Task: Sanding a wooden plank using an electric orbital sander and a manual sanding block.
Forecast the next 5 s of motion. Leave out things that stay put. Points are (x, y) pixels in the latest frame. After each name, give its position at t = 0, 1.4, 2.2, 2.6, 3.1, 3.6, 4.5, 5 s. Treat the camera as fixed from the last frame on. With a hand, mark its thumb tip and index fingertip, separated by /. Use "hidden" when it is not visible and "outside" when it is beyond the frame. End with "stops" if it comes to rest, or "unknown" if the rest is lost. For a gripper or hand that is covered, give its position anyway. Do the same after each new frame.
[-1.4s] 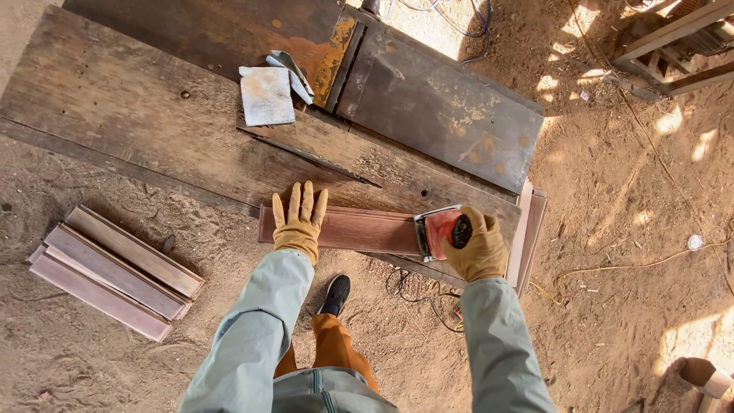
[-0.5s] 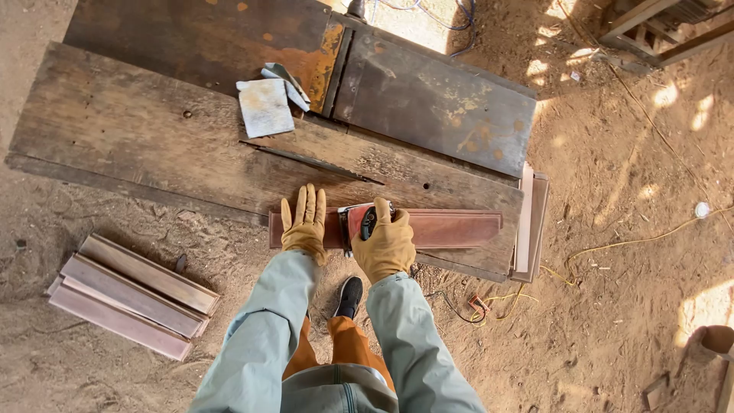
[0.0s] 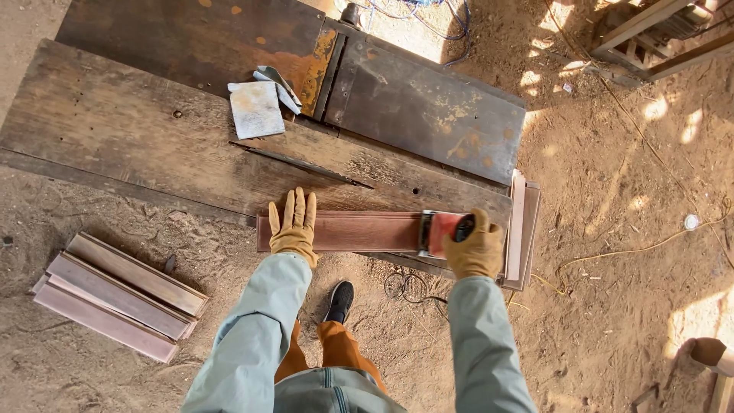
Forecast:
red and black electric sander: (447, 234) (393, 232) (406, 237) (476, 237) (463, 231) (414, 233) (310, 241) (409, 260)
reddish wooden plank: (373, 232) (347, 233) (357, 239) (374, 242) (375, 243) (333, 247) (359, 246) (346, 261)
left hand: (320, 262)/(309, 193) (289, 230)/(308, 194) (292, 234)/(310, 197) (295, 235)/(309, 197) (307, 250)/(309, 197) (315, 266)/(302, 200) (285, 254)/(272, 256) (280, 258)/(280, 258)
right hand: (446, 237)/(468, 212) (389, 233)/(410, 209) (399, 236)/(426, 213) (475, 238)/(502, 217) (461, 231)/(486, 211) (412, 234)/(437, 212) (313, 244)/(332, 210) (406, 267)/(430, 236)

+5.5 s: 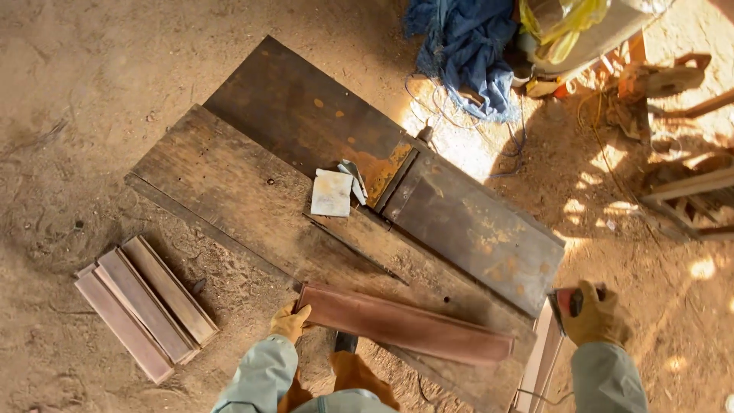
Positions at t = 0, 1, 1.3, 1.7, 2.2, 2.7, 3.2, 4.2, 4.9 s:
red and black electric sander: (567, 305) (410, 235) (450, 217) stops
reddish wooden plank: (404, 325) (365, 351) (365, 351) (365, 351) (365, 351) (365, 351) (434, 341) (470, 337) (458, 338)
white square sandpaper sheet: (331, 193) (331, 193) (336, 216) (353, 206) (325, 318) (358, 388) outside (452, 334) (511, 338)
left hand: (308, 308)/(308, 306) (321, 345)/(320, 343) (323, 348)/(321, 346) (323, 336)/(317, 328) (358, 363)/(331, 319) (331, 388)/(348, 375) (381, 380)/(389, 322) (377, 338)/(401, 294) (378, 346)/(393, 291)
right hand: (558, 305)/(575, 284) (392, 221)/(394, 188) (353, 233)/(342, 206) (368, 212)/(365, 198) (369, 328)/(368, 297) (403, 405)/(403, 380) (474, 411)/(472, 404) (452, 367)/(452, 333) (466, 367)/(453, 341)

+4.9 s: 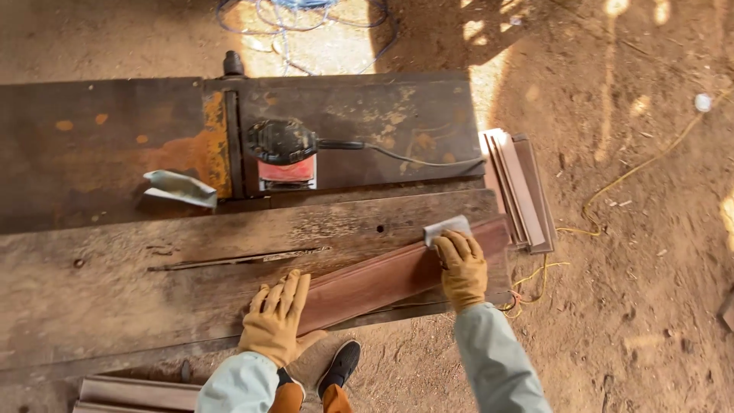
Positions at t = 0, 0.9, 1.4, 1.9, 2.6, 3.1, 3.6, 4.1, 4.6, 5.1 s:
reddish wooden plank: (388, 276) (384, 282) (384, 282) (381, 286) (388, 286) (390, 283) (383, 287) (375, 289) (381, 285) (387, 283)
white square sandpaper sheet: (447, 231) (465, 226) (482, 227) (422, 242) (452, 236) (485, 227) (410, 249) (472, 229) (450, 229) (468, 223)
left hand: (325, 337)/(301, 274) (327, 335)/(305, 277) (330, 334)/(304, 277) (331, 336)/(292, 275) (330, 341)/(294, 276) (329, 335)/(295, 277) (327, 340)/(287, 276) (325, 337)/(281, 279) (325, 334)/(284, 279) (323, 332)/(289, 274)
right hand: (433, 282)/(408, 267) (465, 250)/(454, 241) (473, 245)/(458, 236) (418, 261)/(411, 258) (466, 260)/(455, 250) (489, 250)/(468, 242) (415, 269)/(405, 260) (468, 243)/(458, 238) (452, 251)/(443, 251) (471, 242)/(464, 239)

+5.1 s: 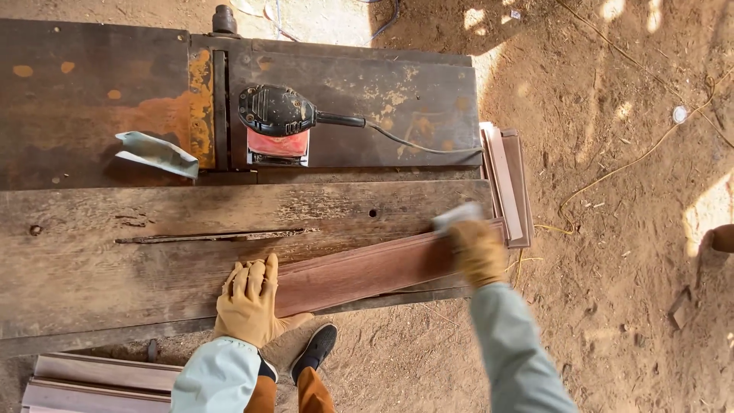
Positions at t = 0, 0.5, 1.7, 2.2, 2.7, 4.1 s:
reddish wooden plank: (376, 270) (376, 273) (369, 276) (363, 285) (351, 288) (367, 267)
white square sandpaper sheet: (458, 216) (486, 220) (454, 228) (432, 238) (447, 238) (445, 245)
left hand: (305, 316)/(273, 255) (307, 316)/(269, 259) (305, 322)/(267, 257) (281, 309)/(265, 269) (308, 325)/(262, 275) (368, 262)/(330, 279)
right hand: (458, 235)/(451, 231) (474, 233)/(467, 229) (444, 244)/(436, 239) (426, 259)/(418, 247) (456, 262)/(441, 246) (443, 258)/(429, 250)

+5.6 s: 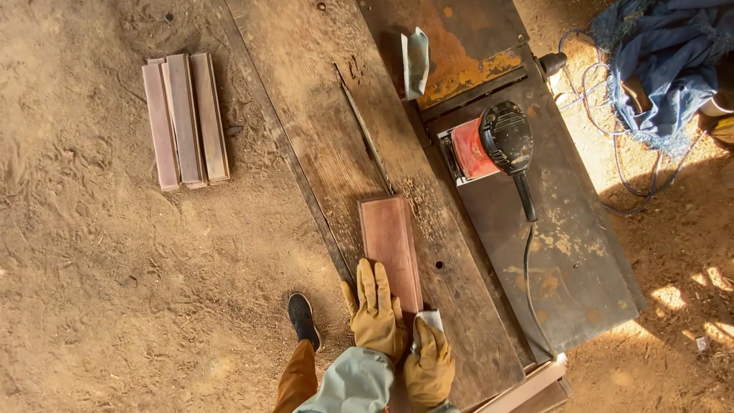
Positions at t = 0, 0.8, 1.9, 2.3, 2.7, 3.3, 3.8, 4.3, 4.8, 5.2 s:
reddish wooden plank: (398, 287) (388, 292) (387, 288) (382, 297) (381, 298) (380, 296) (383, 295) (385, 306) stops
white square sandpaper sheet: (428, 322) (415, 289) (412, 275) (406, 259) (407, 256) (403, 230) (400, 212) (404, 248) (401, 238) (416, 315)
left hand: (398, 298)/(378, 264) (384, 287)/(367, 252) (381, 288)/(364, 252) (378, 289)/(362, 253) (378, 286)/(363, 252) (378, 284)/(361, 248) (380, 282)/(362, 247) (379, 276)/(369, 241) stops
right hand: (420, 351)/(422, 318) (409, 312)/(409, 282) (401, 286)/(403, 262) (396, 267)/(394, 244) (401, 283)/(401, 256) (401, 263)/(399, 241) (391, 244)/(390, 218) (396, 281)/(393, 255) (398, 265)/(394, 242) (413, 332)/(403, 308)

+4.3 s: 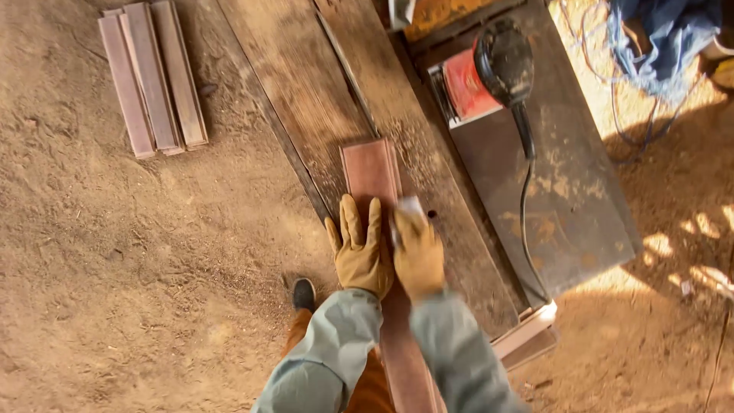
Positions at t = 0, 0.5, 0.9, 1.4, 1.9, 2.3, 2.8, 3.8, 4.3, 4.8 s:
reddish wooden plank: (391, 270) (386, 261) (391, 264) (388, 264) (390, 266) (394, 263) (386, 253) stops
white square sandpaper sheet: (408, 211) (405, 200) (423, 278) (425, 302) (426, 323) (421, 294) (416, 239) (423, 282) (413, 236) (413, 251)
left hand: (384, 239)/(372, 202) (384, 239)/(372, 203) (380, 236)/(375, 202) (385, 221)/(373, 190) (378, 217)/(369, 187) (384, 225)/(376, 192) (389, 238)/(379, 203) (380, 218)/(372, 184) (374, 217)/(366, 185) (396, 215)/(365, 182)
right hand: (402, 245)/(397, 218) (402, 229)/(398, 204) (421, 296)/(410, 272) (420, 322)/(414, 298) (428, 340)/(423, 321) (416, 311)/(412, 292) (410, 247)/(408, 232) (417, 299)/(416, 277) (407, 262)/(404, 241) (408, 277)/(407, 257)

